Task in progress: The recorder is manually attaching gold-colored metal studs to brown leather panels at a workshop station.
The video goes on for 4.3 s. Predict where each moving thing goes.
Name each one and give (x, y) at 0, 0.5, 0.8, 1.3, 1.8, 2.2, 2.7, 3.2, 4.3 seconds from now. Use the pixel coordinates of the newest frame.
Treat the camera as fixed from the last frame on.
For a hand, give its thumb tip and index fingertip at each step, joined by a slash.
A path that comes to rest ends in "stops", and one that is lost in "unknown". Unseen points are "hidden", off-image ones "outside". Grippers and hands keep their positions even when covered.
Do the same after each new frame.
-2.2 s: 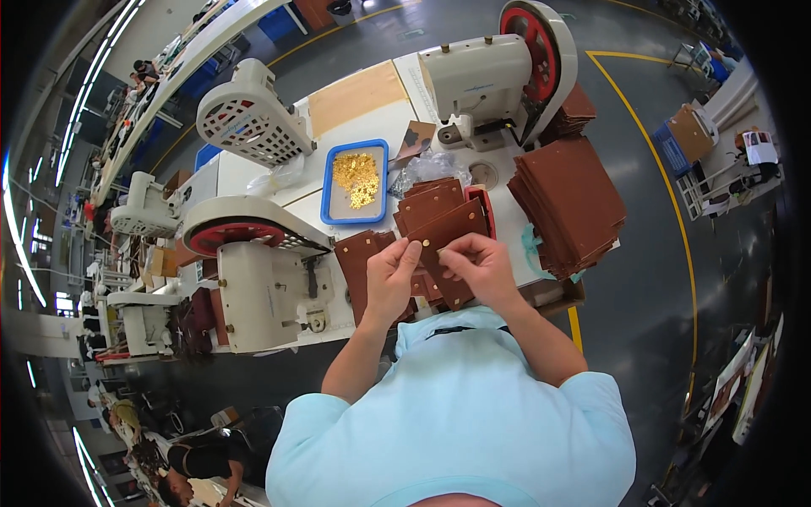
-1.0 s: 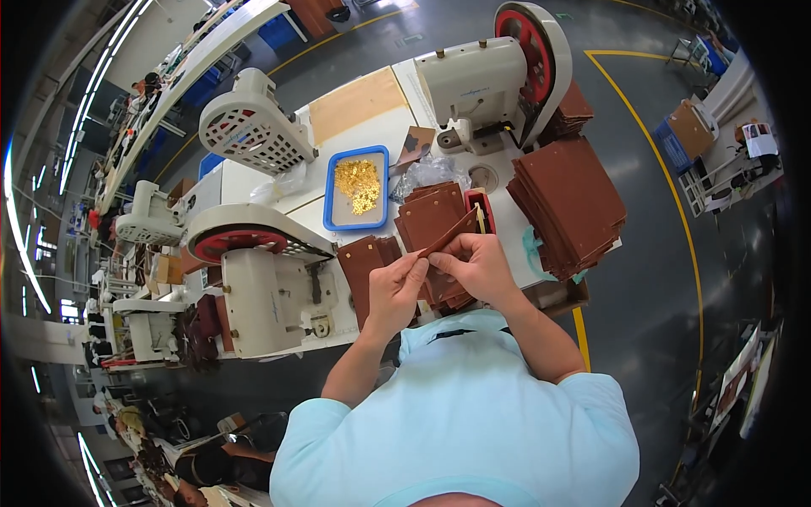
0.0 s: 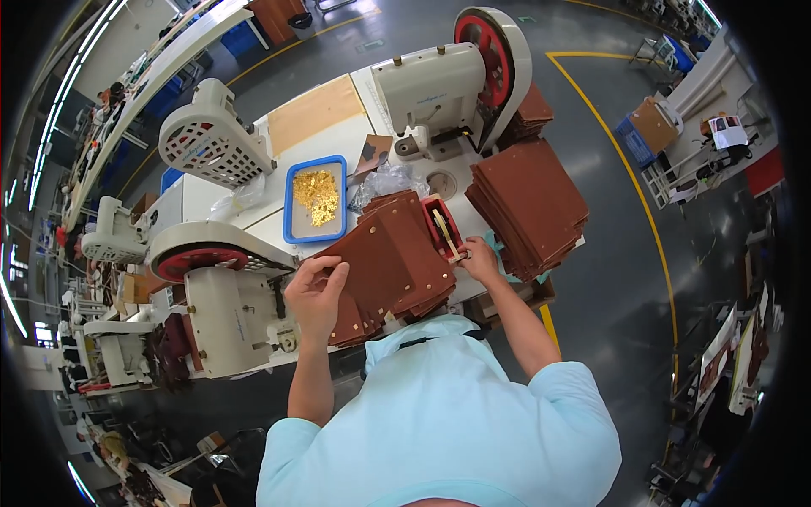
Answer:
brown leather panel with gold studs: (370, 273) (370, 285) (386, 273) (387, 272) (394, 276) (405, 283) (400, 281) (402, 281) (322, 298)
left hand: (339, 266)/(336, 258) (356, 278)/(357, 264) (363, 272)/(367, 261) (366, 269)/(376, 257) (369, 268)/(367, 246) (382, 271)/(385, 254) (394, 273)/(399, 259) (394, 274)/(399, 260) (312, 245)/(309, 234)
right hand: (458, 263)/(461, 251) (457, 255)/(457, 262) (459, 258)/(459, 263) (459, 259)/(460, 265) (463, 259)/(466, 262) (465, 243)/(464, 245) (411, 270)/(413, 266) (412, 267)/(412, 261) (464, 259)/(465, 259)

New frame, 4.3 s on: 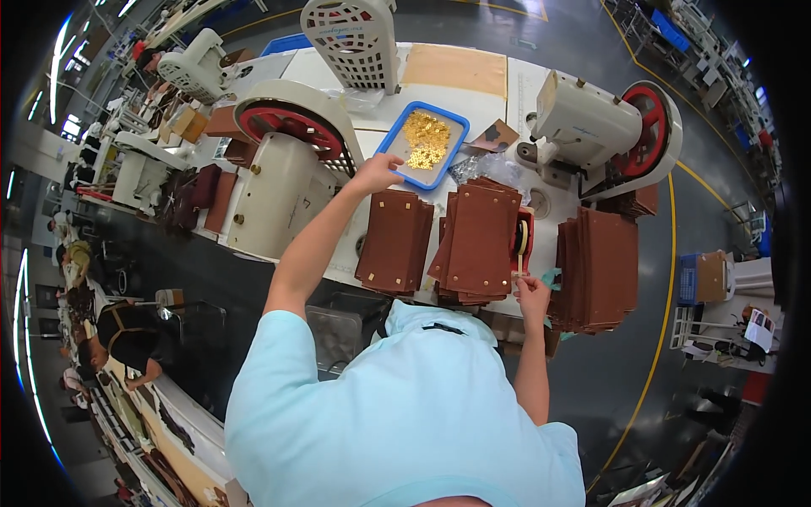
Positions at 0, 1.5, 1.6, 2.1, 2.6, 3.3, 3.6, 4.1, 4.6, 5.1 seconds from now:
brown leather panel with gold studs: (482, 241) (500, 246) (504, 247) (516, 258) (536, 251) (541, 255) (540, 253) (522, 270) (534, 270) (536, 272)
left hand: (402, 180)/(404, 169) (476, 199)/(474, 195) (477, 200)/(475, 198) (487, 222)/(490, 216) (497, 250)/(504, 242) (501, 251)/(509, 242) (499, 253)/(507, 242) (479, 238)/(484, 239) (478, 242)/(489, 235) (482, 239)/(479, 230)
right hand: (519, 279)/(519, 279) (516, 281)/(512, 285) (516, 281)/(513, 286) (546, 264)/(542, 263) (505, 258)/(502, 258) (509, 257)/(506, 255) (508, 254)/(504, 260) (526, 265)/(529, 267) (514, 270)/(511, 272) (511, 276)/(508, 280)

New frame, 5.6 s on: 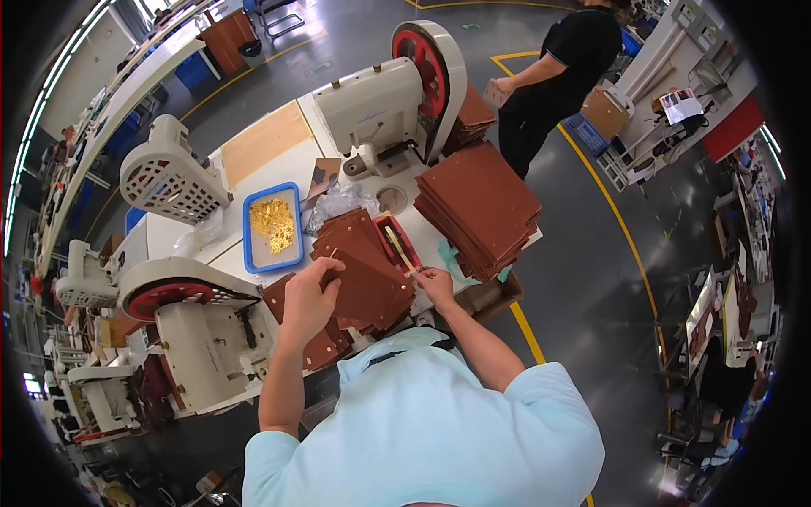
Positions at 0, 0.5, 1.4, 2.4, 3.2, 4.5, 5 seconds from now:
brown leather panel with gold studs: (371, 288) (368, 291) (361, 298) (358, 289) (362, 295) (357, 293) (368, 313)
left hand: (337, 282)/(338, 267) (338, 281)/(339, 269) (352, 281)/(354, 273) (351, 280)/(353, 271) (352, 283)/(355, 272) (296, 281)/(297, 275) (371, 305)/(365, 291)
right hand: (414, 274)/(417, 280) (414, 275)/(416, 281) (366, 287)/(368, 286) (366, 278)/(367, 280) (367, 278)/(368, 279) (410, 264)/(407, 259) (385, 263)/(377, 273)

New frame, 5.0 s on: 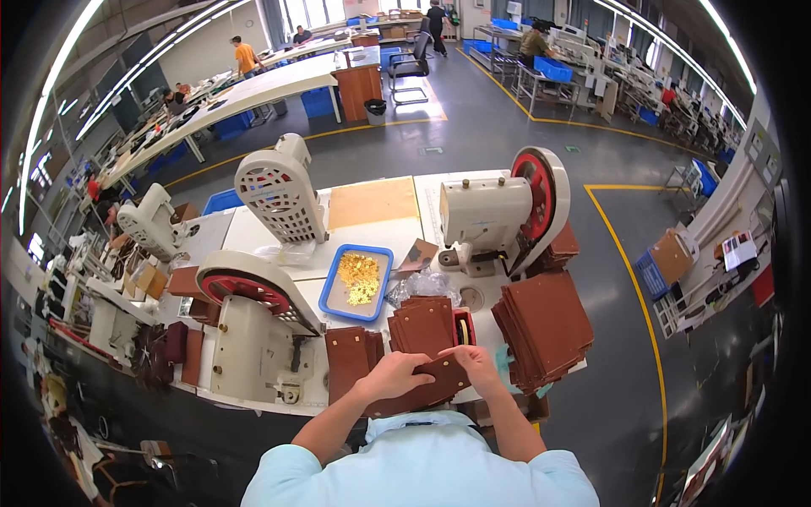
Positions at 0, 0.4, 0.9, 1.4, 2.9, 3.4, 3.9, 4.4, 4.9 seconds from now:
brown leather panel with gold studs: (424, 384) (432, 375) (433, 374) (441, 369) (438, 343) (447, 335) (445, 334) (430, 360) (408, 352)
left hand: (432, 378)/(430, 365) (424, 369)/(424, 355) (417, 363)/(419, 352) (426, 361)/(428, 348) (416, 342)/(418, 342) (420, 346)/(426, 341) (423, 347)/(428, 336) (404, 342)/(411, 333) (392, 340)/(391, 335)
right hand: (456, 348)/(445, 354) (467, 363)/(470, 362) (473, 361)/(472, 364) (473, 364)/(473, 370) (435, 355)/(434, 352) (433, 349)/(430, 349) (431, 346)/(428, 345) (446, 344)/(449, 353) (469, 362)/(472, 360)

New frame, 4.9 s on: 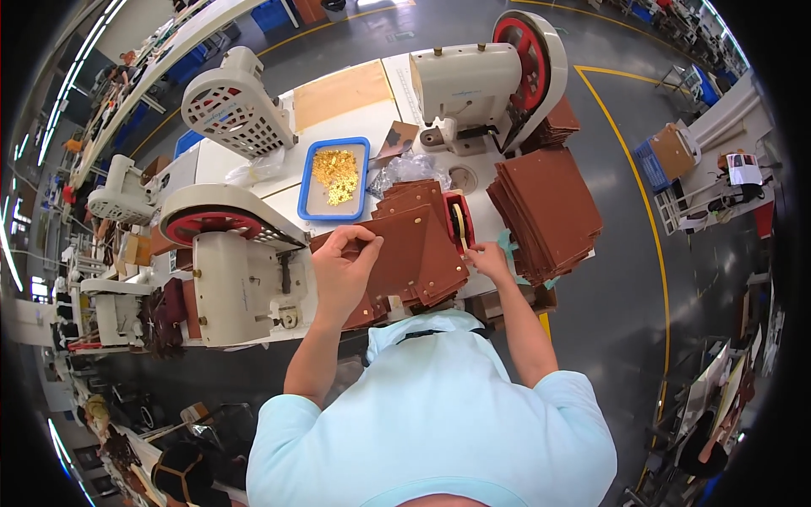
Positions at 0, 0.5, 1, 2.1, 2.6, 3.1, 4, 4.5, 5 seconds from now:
brown leather panel with gold studs: (393, 253) (394, 251) (398, 250) (416, 267) (425, 258) (409, 270) (334, 279) stops
left hand: (373, 242)/(370, 237) (368, 255)/(366, 219) (381, 233)/(375, 223) (416, 254)/(417, 245) (422, 254)/(421, 247) (380, 250)/(379, 244) (385, 228)/(375, 217) (393, 213)/(381, 205) (385, 214)/(380, 206)
right hand: (469, 252)/(472, 249) (468, 257)/(466, 261) (468, 261)/(468, 267) (429, 258)/(429, 259) (432, 251)/(430, 252) (461, 223)/(458, 242) (471, 252)/(478, 247) (470, 249)/(469, 252) (468, 260)/(465, 263)

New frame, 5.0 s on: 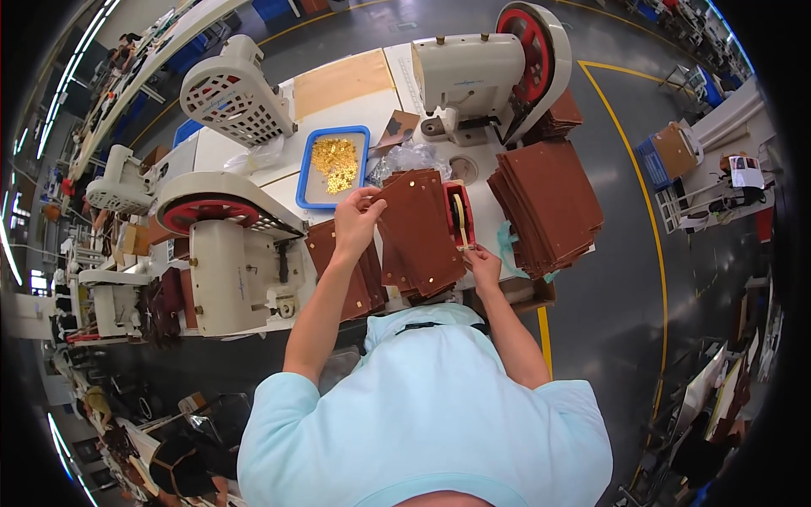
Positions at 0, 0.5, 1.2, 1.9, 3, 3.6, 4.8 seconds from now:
brown leather panel with gold studs: (419, 233) (419, 232) (436, 225) (433, 227) (408, 258) (407, 262) (429, 250)
left hand: (384, 202)/(380, 194) (385, 206)/(381, 199) (412, 233)/(414, 222) (408, 240)/(410, 231) (392, 245)/(403, 222) (404, 242)/(403, 229) (412, 245)/(414, 233)
right hand: (468, 251)/(464, 254) (475, 256)/(477, 262) (425, 240)/(424, 241) (424, 240)/(429, 245) (464, 246)/(464, 248) (463, 253)/(462, 256) (426, 249)/(426, 246)

